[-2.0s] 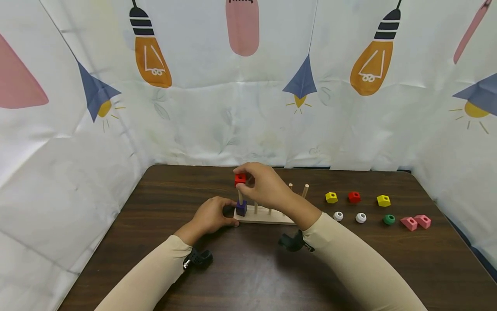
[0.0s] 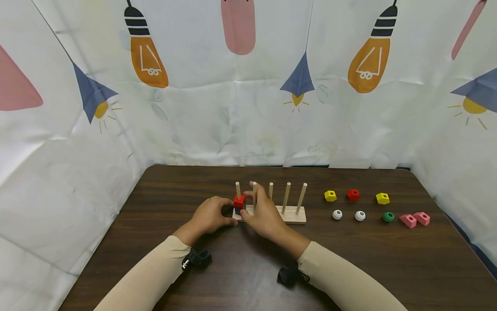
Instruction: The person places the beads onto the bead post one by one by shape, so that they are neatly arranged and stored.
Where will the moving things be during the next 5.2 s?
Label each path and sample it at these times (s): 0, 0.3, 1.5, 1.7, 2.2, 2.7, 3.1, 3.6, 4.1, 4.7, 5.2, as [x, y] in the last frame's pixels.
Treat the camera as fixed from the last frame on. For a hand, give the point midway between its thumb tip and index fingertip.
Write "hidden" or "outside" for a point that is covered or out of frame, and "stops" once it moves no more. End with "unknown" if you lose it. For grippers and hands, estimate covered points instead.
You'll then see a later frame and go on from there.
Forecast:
white round bead: [337, 214] [337, 214] [337, 214] [337, 214] [336, 215] [336, 214] [334, 205] [328, 185] [319, 177] [299, 177] [287, 178]
right hand: [238, 197] [242, 205] [315, 215] [326, 215] [330, 218] [328, 218] [328, 208] [321, 188] [311, 180] [291, 180] [278, 181]

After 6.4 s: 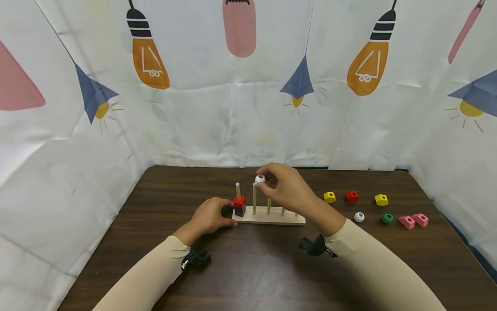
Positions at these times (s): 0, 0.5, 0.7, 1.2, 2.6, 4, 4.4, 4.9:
white round bead: [260, 180] [256, 183] [254, 185] [255, 190] [255, 206] [254, 211] stops
right hand: [249, 183] [246, 185] [244, 188] [245, 191] [248, 201] [265, 213] [288, 224] [327, 216]

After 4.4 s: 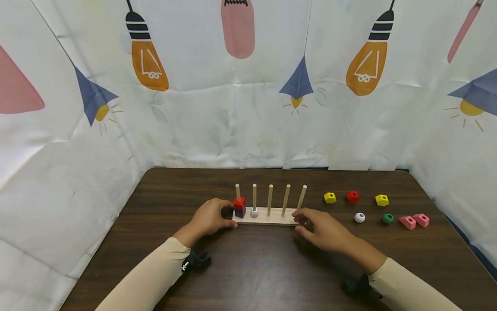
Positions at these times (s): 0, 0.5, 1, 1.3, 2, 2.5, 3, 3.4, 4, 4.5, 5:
white round bead: [360, 218] [360, 218] [360, 218] [359, 217] [356, 214] [345, 195] [333, 184] [324, 179] [303, 177] [288, 179] [278, 179]
right hand: [288, 225] [328, 217] [351, 218] [354, 222] [350, 218] [338, 198] [326, 186] [317, 182] [295, 180] [280, 182] [269, 182]

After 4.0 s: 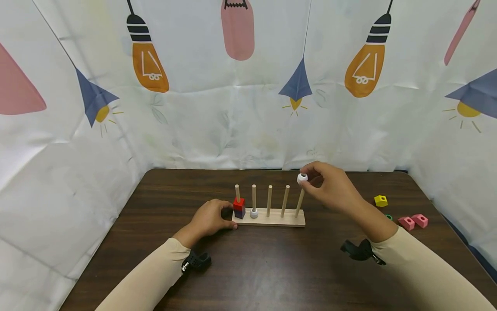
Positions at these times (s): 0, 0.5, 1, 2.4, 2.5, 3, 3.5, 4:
white round bead: [302, 178] [287, 179] [277, 180] [253, 184] [253, 186] [254, 192] [254, 197] [254, 206]
right hand: [295, 181] [279, 182] [268, 183] [243, 186] [243, 187] [244, 193] [248, 193] [248, 202]

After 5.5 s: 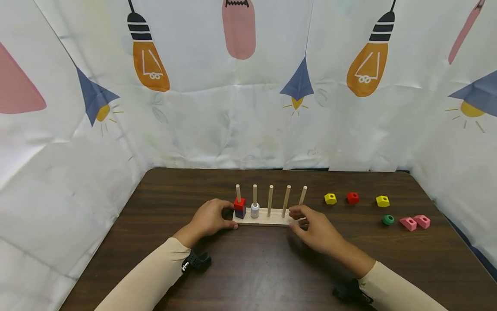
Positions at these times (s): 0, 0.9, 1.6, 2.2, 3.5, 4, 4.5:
green round bead: [388, 220] [388, 220] [390, 218] [373, 217] [333, 184] [320, 178] [303, 177]
right hand: [283, 220] [371, 212] [378, 216] [368, 219] [327, 187] [313, 181] [296, 180]

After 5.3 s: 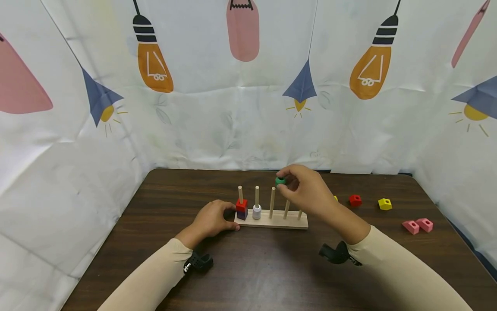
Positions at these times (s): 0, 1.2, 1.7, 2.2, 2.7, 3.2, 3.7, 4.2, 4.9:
green round bead: [280, 181] [258, 184] [257, 189] [257, 195] [257, 200] stops
right hand: [270, 184] [247, 187] [247, 192] [248, 194] [252, 193] [251, 196] [255, 200] [269, 212] [310, 208]

